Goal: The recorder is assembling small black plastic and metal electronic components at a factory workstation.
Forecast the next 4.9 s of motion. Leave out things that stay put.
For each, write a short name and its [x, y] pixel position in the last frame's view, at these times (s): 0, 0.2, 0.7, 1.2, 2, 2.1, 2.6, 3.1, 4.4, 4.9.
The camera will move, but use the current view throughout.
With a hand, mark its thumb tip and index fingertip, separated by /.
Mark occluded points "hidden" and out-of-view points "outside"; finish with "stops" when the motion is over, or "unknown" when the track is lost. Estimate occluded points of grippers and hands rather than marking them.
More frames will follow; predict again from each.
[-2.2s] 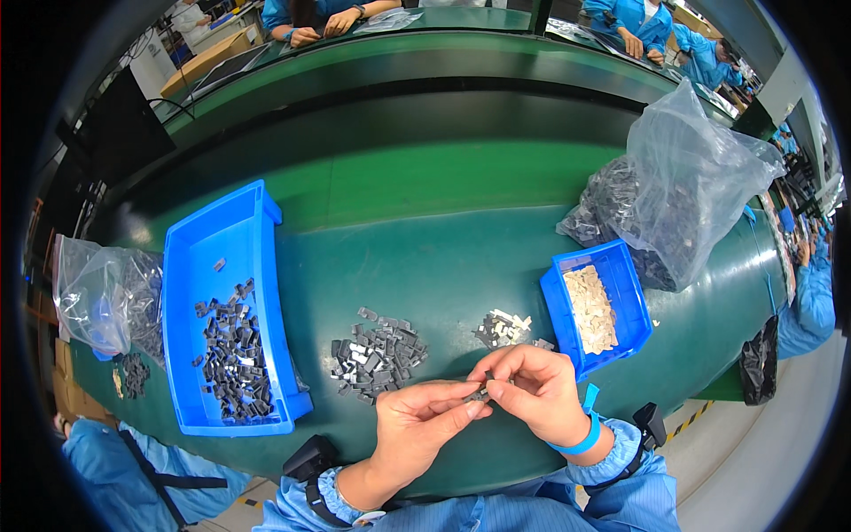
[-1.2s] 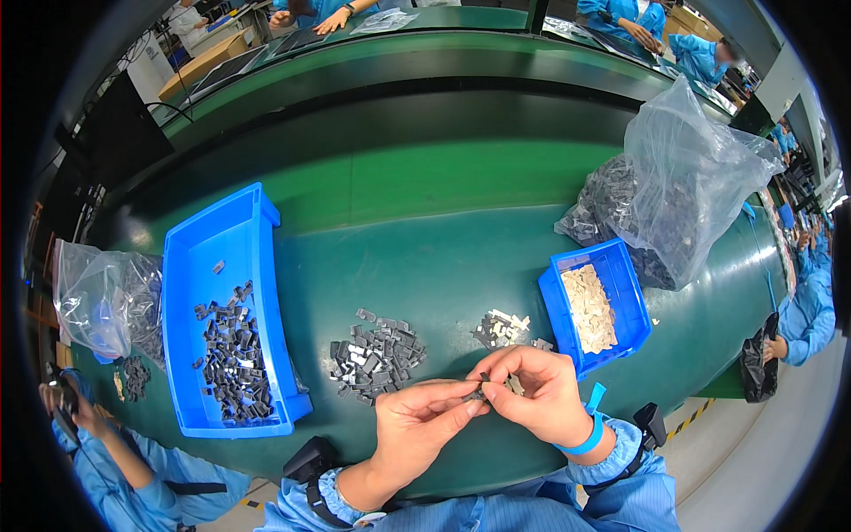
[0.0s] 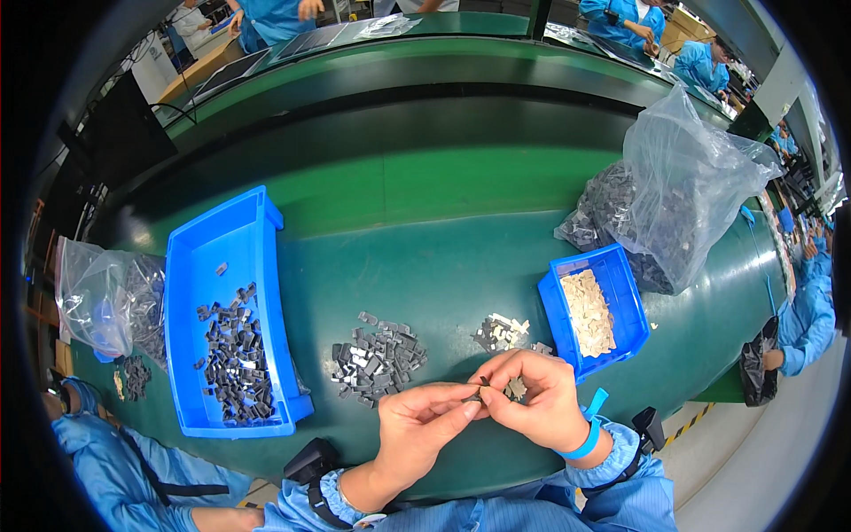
black adhesive flex strip: [483, 384] [482, 386] [472, 394] [474, 399] [475, 399] [478, 400] hidden hidden hidden hidden
left hand: [470, 410]/[474, 386] [467, 408]/[471, 386] [462, 404]/[464, 386] [468, 413]/[462, 369] [457, 412]/[471, 389] [454, 411]/[474, 392] [231, 401]/[219, 380] [412, 426]/[425, 397] [455, 394]/[464, 369] [450, 393]/[457, 368]
right hand: [484, 395]/[493, 389] [488, 394]/[490, 389] [478, 401]/[482, 394] [486, 412]/[487, 395] [483, 400]/[483, 397] [481, 405]/[485, 397] [491, 380]/[494, 369] [494, 386]/[494, 371] [485, 375]/[484, 365] [478, 374]/[480, 363]

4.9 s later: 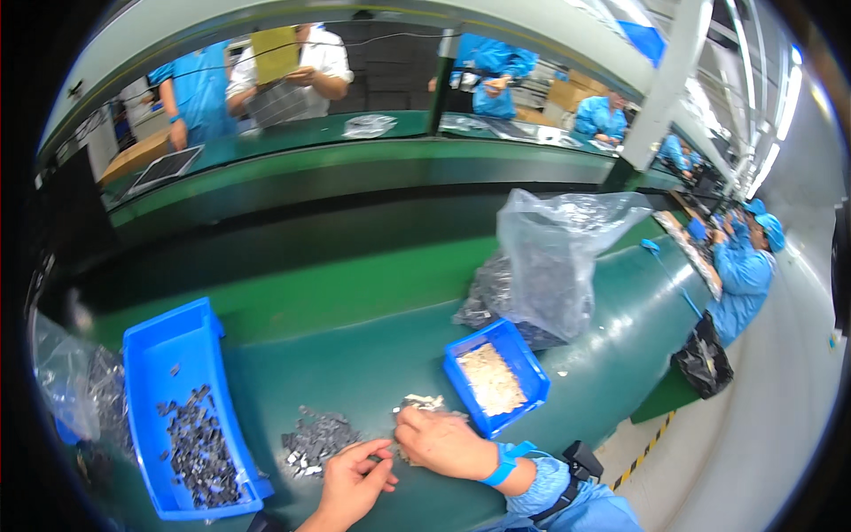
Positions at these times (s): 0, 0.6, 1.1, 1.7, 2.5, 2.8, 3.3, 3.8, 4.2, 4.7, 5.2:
black adhesive flex strip with cream backing: hidden hidden [403, 467] [398, 461] [393, 456] [398, 455] [387, 451] [387, 446] [398, 454] [389, 455] [391, 459]
left hand: [389, 465]/[391, 444] [385, 465]/[383, 445] [400, 475]/[408, 474] [395, 468]/[401, 463] [390, 465]/[394, 458] [395, 468]/[395, 460] [382, 462]/[388, 456] [384, 458]/[390, 451] [394, 465]/[399, 457] [383, 463]/[382, 452] [390, 467]/[387, 455]
right hand: [411, 447]/[410, 437] [406, 451]/[405, 443] [408, 467]/[409, 459] [406, 465]/[402, 454] [408, 458]/[401, 448] [411, 461]/[404, 454] [416, 460]/[421, 459] [404, 455]/[394, 448] [406, 459]/[400, 455] [402, 458]/[395, 456] [401, 459]/[389, 456]

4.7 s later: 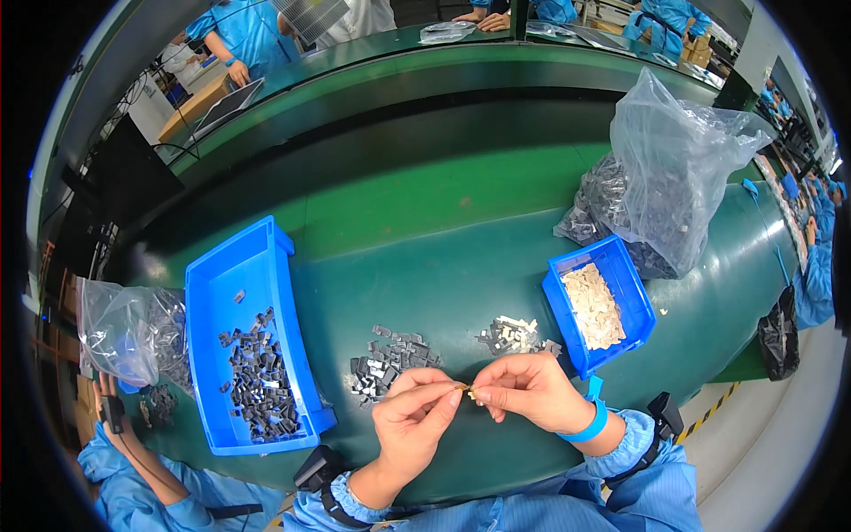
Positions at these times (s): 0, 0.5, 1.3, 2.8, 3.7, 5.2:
black adhesive flex strip with cream backing: [467, 388] [469, 394] [471, 392] [502, 367] [496, 370] [488, 376]
left hand: [459, 398]/[460, 385] [467, 403]/[465, 389] [459, 404]/[460, 390] [458, 401]/[455, 376] [422, 372]/[423, 365] [469, 395]/[475, 368]
right hand: [481, 393]/[474, 389] [480, 394]/[467, 389] [488, 392]/[481, 384] [505, 375]/[513, 371] [501, 376]/[506, 369] [498, 389]/[500, 379]

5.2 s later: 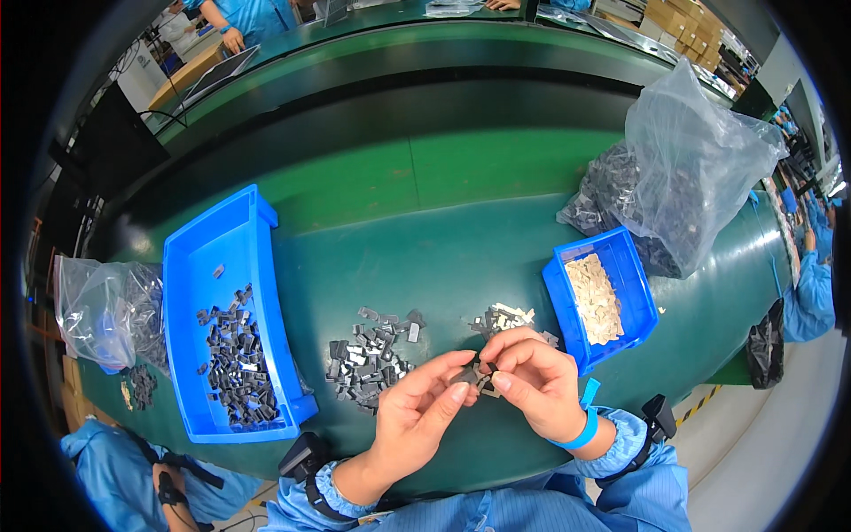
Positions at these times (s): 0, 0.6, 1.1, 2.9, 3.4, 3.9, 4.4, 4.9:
black adhesive flex strip with cream backing: [484, 368] [483, 370] [484, 370] [484, 369] [483, 375] [483, 374] [478, 389] [480, 393]
small black plastic housing: [464, 379] [472, 382] [472, 385] [476, 385] [475, 389] [476, 385] [471, 395] [479, 395]
left hand: [463, 387]/[470, 358] [469, 394]/[472, 367] [471, 395]/[475, 369] [471, 397]/[478, 373] [471, 400]/[478, 376] [466, 396]/[476, 370] [466, 405]/[474, 380] [479, 408]/[482, 363]
right hand: [494, 383]/[497, 372] [490, 380]/[492, 377] [487, 383]/[492, 379] [487, 385]/[496, 381] [482, 387]/[496, 383] [492, 384]/[496, 379] [487, 387]/[486, 381] [485, 398]/[491, 400]

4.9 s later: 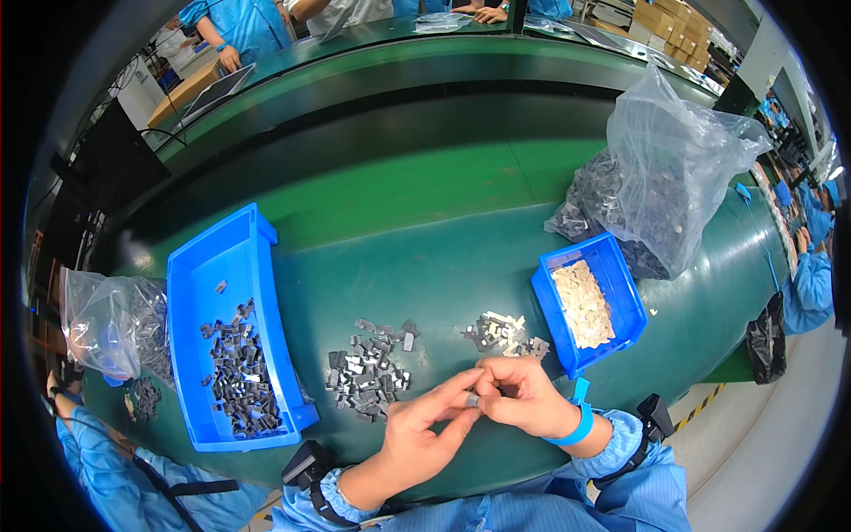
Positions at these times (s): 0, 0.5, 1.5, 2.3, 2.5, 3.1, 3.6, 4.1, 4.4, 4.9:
small black plastic housing: [472, 400] [471, 397] [280, 406] hidden hidden hidden hidden hidden hidden hidden
left hand: [473, 413]/[474, 370] [461, 407]/[470, 384] [259, 395]/[254, 389] [455, 399]/[455, 363] [459, 397]/[461, 368] [467, 390]/[464, 376] [459, 385]/[462, 378] [461, 395]/[462, 382] [462, 396]/[465, 387] [449, 385]/[456, 373]
right hand: [478, 403]/[484, 405] [480, 393]/[475, 401] [485, 381]/[487, 365] [478, 390]/[474, 374] [480, 387]/[481, 376] [486, 388]/[480, 377] [477, 382]/[476, 368] [474, 389]/[471, 377] [478, 386]/[476, 378] [475, 387]/[467, 378]

